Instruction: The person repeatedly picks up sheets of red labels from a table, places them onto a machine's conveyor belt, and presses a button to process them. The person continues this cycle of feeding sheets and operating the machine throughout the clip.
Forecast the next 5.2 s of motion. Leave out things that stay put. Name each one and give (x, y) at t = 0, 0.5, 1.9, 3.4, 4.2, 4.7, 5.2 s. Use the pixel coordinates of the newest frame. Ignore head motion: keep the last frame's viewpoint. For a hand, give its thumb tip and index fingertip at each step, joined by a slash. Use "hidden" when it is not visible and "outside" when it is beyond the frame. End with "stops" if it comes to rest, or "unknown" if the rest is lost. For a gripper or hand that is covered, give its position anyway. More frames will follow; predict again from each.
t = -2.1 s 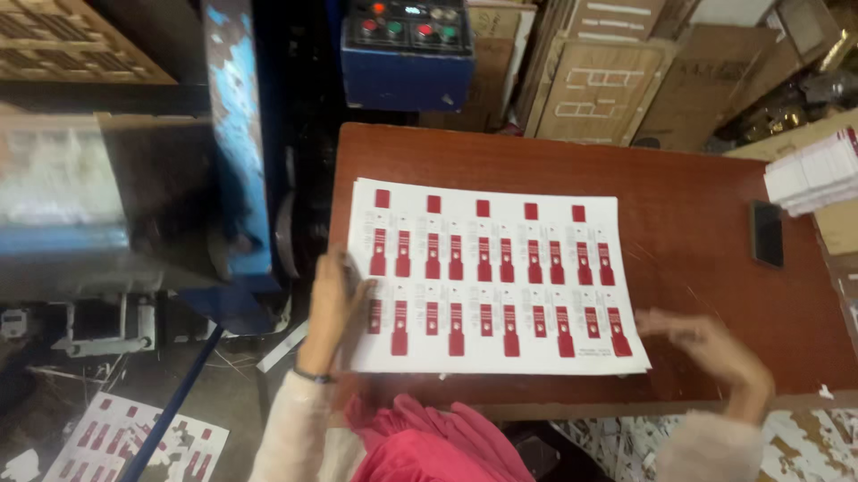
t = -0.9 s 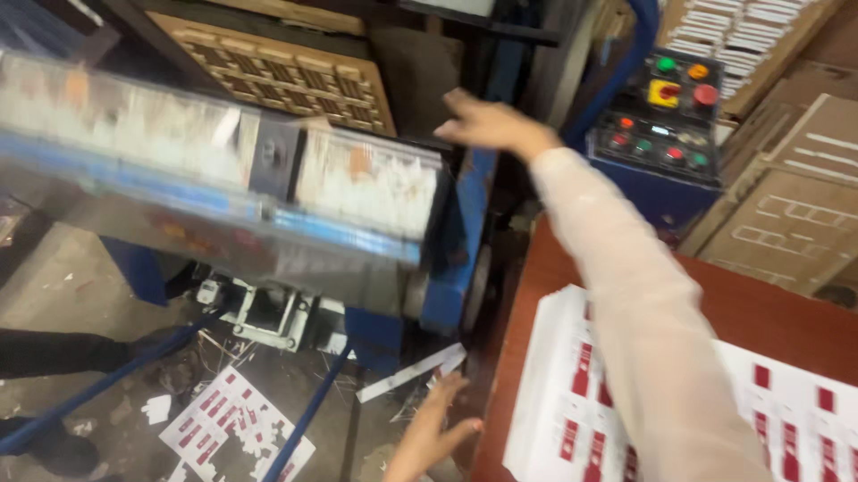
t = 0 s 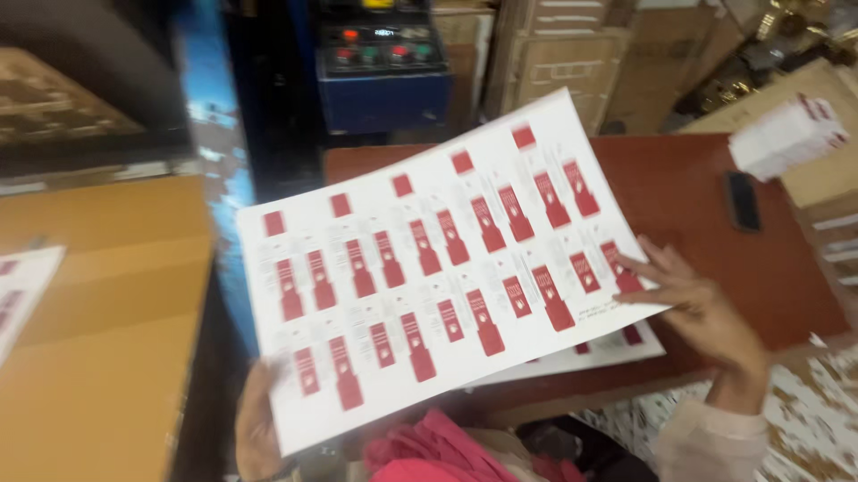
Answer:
white sheet of red labels: (440, 278) (486, 295) (416, 244) hidden hidden hidden hidden
white sheet of red labels: (16, 288) hidden outside (471, 293) (451, 242) (451, 242) hidden
white sheet of red labels: hidden hidden outside hidden outside (158, 223) (490, 297)
left hand: (286, 351)/(314, 326) (369, 403)/(317, 338) (273, 366)/(279, 342) (349, 387)/(333, 347) (321, 387)/(299, 360) (144, 386)/(187, 336) (358, 366)/(340, 337)
right hand: (649, 307)/(615, 295) (612, 236)/(622, 197) outside (574, 205)/(569, 189) outside (447, 204)/(416, 185) (651, 329)/(624, 324)

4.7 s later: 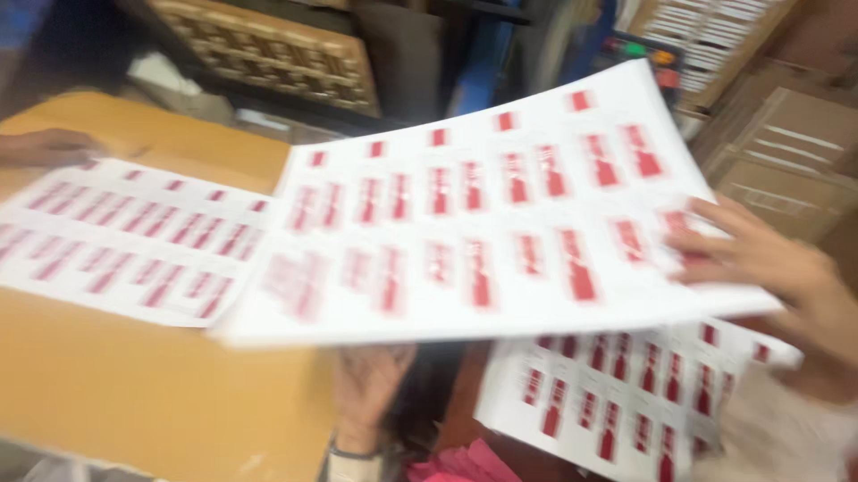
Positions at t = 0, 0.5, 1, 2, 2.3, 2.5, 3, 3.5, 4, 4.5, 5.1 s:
white sheet of red labels: (469, 228) (665, 405) (654, 389) (628, 330) (628, 330) (628, 330) hidden hidden hidden hidden hidden
white sheet of red labels: (134, 241) hidden hidden (144, 128) (173, 130) (506, 266) (676, 394) (648, 382) (627, 378) (627, 378) hidden
white sheet of red labels: hidden hidden hidden hidden (12, 311) (12, 311) hidden hidden hidden (98, 121) (693, 358)
left hand: (335, 331)/(377, 303) (489, 397)/(481, 360) (473, 430)/(468, 376) (444, 388)/(442, 364) (361, 344)/(406, 330) (346, 322)/(394, 296) (495, 375)/(482, 353) (470, 413)/(473, 373) (480, 418)/(464, 357) (443, 379)/(440, 359) (454, 355)/(484, 342)
right hand: (716, 311)/(686, 278) outside (782, 346)/(772, 322) (245, 185)/(226, 174) (373, 133)/(333, 130) (750, 341)/(715, 314) outside/(842, 456) (782, 349)/(779, 329) (658, 212)/(656, 204) (229, 156)/(216, 143) outside

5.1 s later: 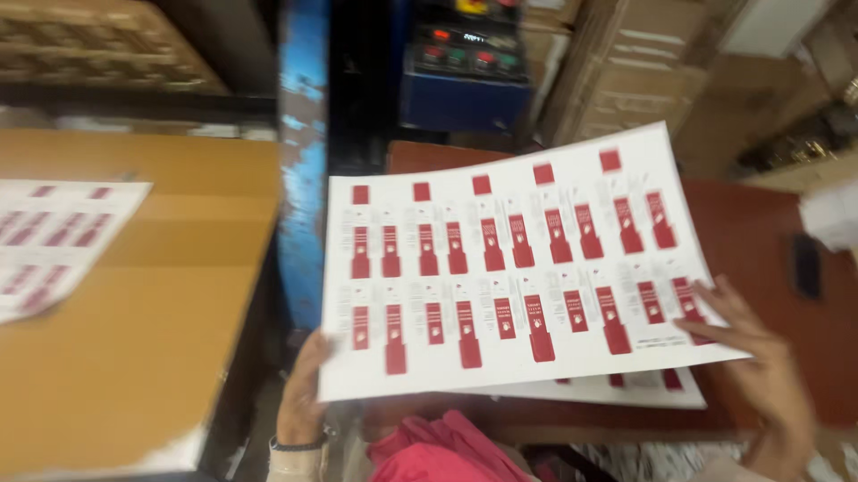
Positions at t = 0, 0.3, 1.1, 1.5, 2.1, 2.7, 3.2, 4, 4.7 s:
white sheet of red labels: (509, 272) (545, 304) (507, 275) (507, 275) (507, 275) hidden hidden hidden hidden
white sheet of red labels: (34, 241) hidden hidden hidden outside (519, 316) (523, 303) (522, 255) (522, 255)
white sheet of red labels: hidden hidden hidden hidden outside hidden hidden hidden (330, 225)
left hand: (315, 332)/(351, 312) (398, 366)/(358, 320) (401, 392)/(376, 333) (344, 367)/(326, 338) (219, 351)/(271, 315) (382, 317)/(384, 306) (373, 381)/(367, 347) (356, 370)/(336, 333) (205, 319)/(258, 277)
right hand: (720, 357)/(676, 319) (689, 329)/(675, 301) (574, 219)/(573, 190) (257, 72)/(257, 40) (299, 136)/(259, 138) (684, 379)/(653, 357) (639, 234)/(633, 215) (212, 122)/(200, 77) (544, 221)/(497, 214)

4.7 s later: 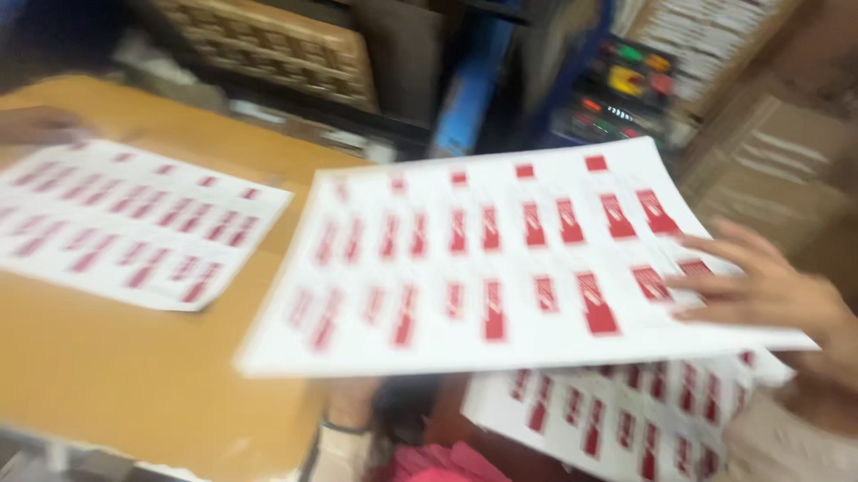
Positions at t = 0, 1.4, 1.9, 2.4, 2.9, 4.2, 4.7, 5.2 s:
white sheet of red labels: (489, 265) (615, 361) (615, 361) (615, 361) hidden hidden hidden hidden
white sheet of red labels: (127, 221) hidden (130, 109) (426, 229) (636, 397) (613, 354) (613, 354) hidden
white sheet of red labels: hidden hidden hidden (99, 229) (99, 229) hidden (96, 76) (634, 388)
left hand: (338, 312)/(391, 288) (470, 454)/(453, 364) (414, 385)/(404, 356) (330, 323)/(397, 301) (489, 367)/(484, 353) (416, 386)/(404, 351) (357, 347)/(399, 332) (483, 350)/(501, 349)
right hand: (712, 323)/(661, 301) (674, 256)/(668, 239) (249, 173)/(236, 159) (630, 271)/(594, 252) outside/(787, 479) (387, 127)/(387, 86) (326, 116)/(300, 106) outside

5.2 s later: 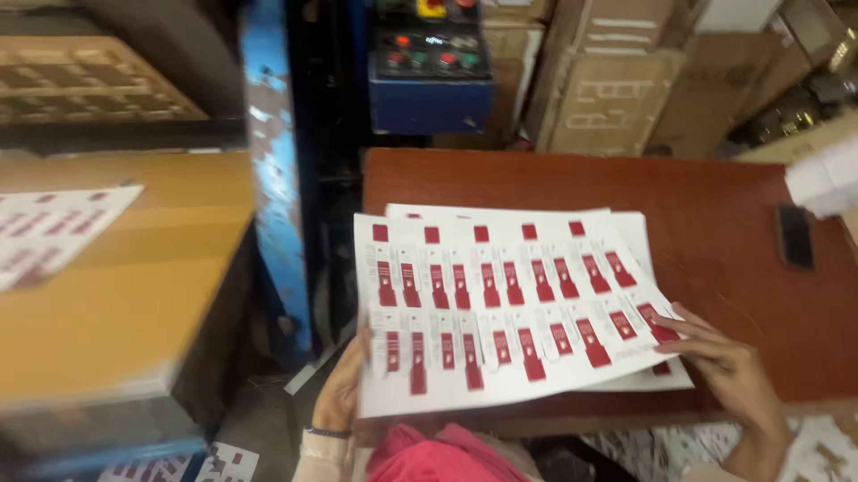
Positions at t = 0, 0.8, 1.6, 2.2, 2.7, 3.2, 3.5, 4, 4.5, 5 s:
white sheet of red labels: (503, 311) (507, 311) (484, 258) (484, 258) hidden hidden hidden hidden hidden hidden
white sheet of red labels: (34, 234) hidden outside (392, 231) (527, 283) (506, 303) (504, 297) (508, 297) (522, 274) (522, 274)
left hand: (368, 323)/(390, 316) (364, 395)/(356, 366) (339, 364)/(329, 347) (167, 347)/(236, 300) (391, 324)/(391, 322) (379, 392)/(335, 354) (364, 375)/(361, 353) (375, 368)/(364, 331) (394, 365)/(391, 316) (425, 305)/(394, 271)
right hand: (686, 355)/(655, 340) (618, 240)/(618, 220) (58, 213)/(37, 203) (573, 234)/(547, 239) (686, 363)/(660, 345) (618, 231)/(624, 207) (606, 223)/(606, 215) (601, 225)/(603, 220) (442, 251)/(456, 213) (419, 255)/(426, 224)

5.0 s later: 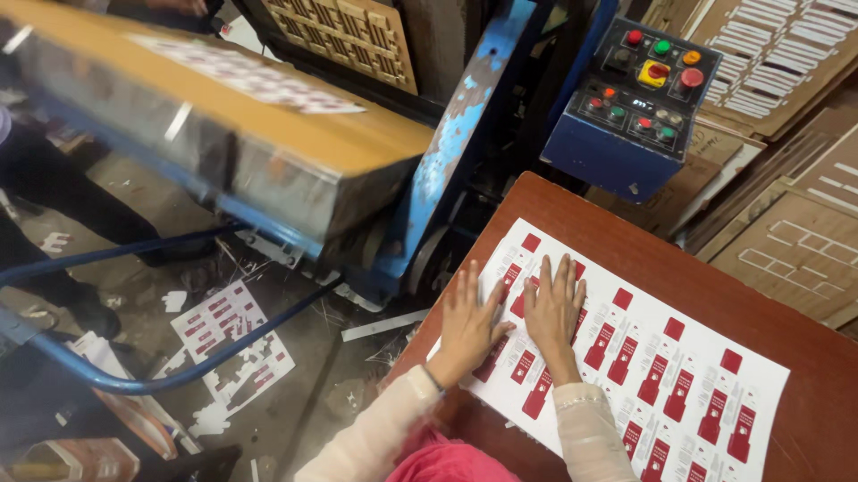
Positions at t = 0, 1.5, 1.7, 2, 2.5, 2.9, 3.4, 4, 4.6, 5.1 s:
white sheet of red labels: (248, 74) (232, 54) (187, 50) (394, 138) (637, 384) (602, 376) (601, 350) (601, 350) (601, 350) hidden
white sheet of red labels: hidden hidden outside outside outside (12, 137) (120, 98) (219, 62) (588, 315) (612, 377)
left hand: (511, 328)/(499, 282) (418, 289)/(446, 299) (411, 289)/(441, 292) (362, 244)/(407, 230) (493, 344)/(496, 341) (435, 393)/(432, 332) (441, 401)/(441, 336) (418, 331)/(421, 316) (381, 258)/(438, 265) (474, 326)/(467, 273)
right hand: (527, 281)/(548, 256) (324, 128)/(323, 105) (280, 70)/(259, 59) (566, 167)/(537, 164) outside (767, 395)/(804, 370) (730, 318)/(756, 290) (293, 118)/(283, 100) (793, 446)/(767, 405) (800, 469)/(824, 435)

